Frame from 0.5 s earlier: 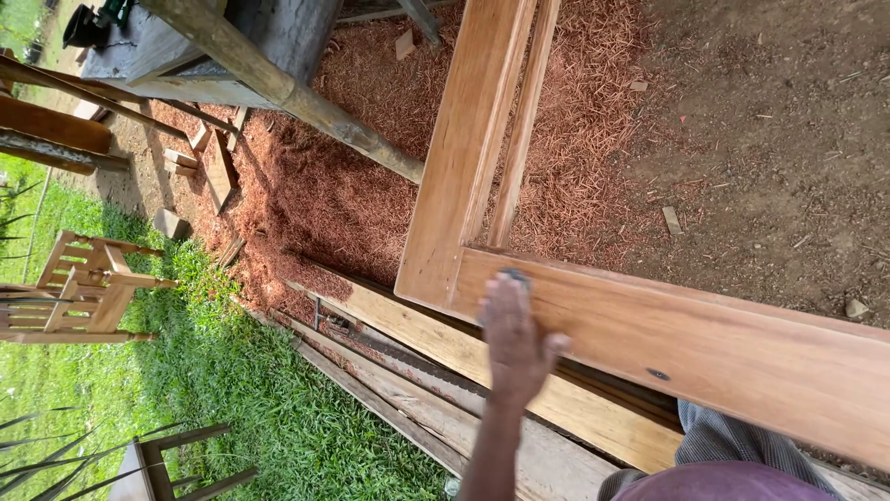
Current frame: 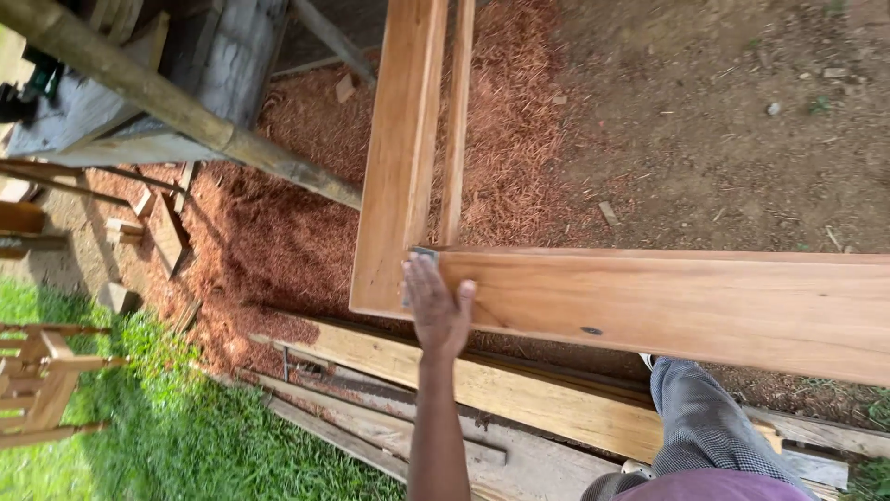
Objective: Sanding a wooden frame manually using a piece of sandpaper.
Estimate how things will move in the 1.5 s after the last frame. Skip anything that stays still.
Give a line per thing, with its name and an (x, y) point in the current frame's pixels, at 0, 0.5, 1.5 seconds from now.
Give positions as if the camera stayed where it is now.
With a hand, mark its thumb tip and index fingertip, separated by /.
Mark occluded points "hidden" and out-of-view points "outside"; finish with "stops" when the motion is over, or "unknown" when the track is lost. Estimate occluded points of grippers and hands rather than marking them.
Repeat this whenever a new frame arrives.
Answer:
small gray sandpaper piece: (421, 264) (570, 266) (617, 298)
left hand: (482, 283)/(435, 252) (579, 317)/(572, 270) (607, 297)/(612, 295)

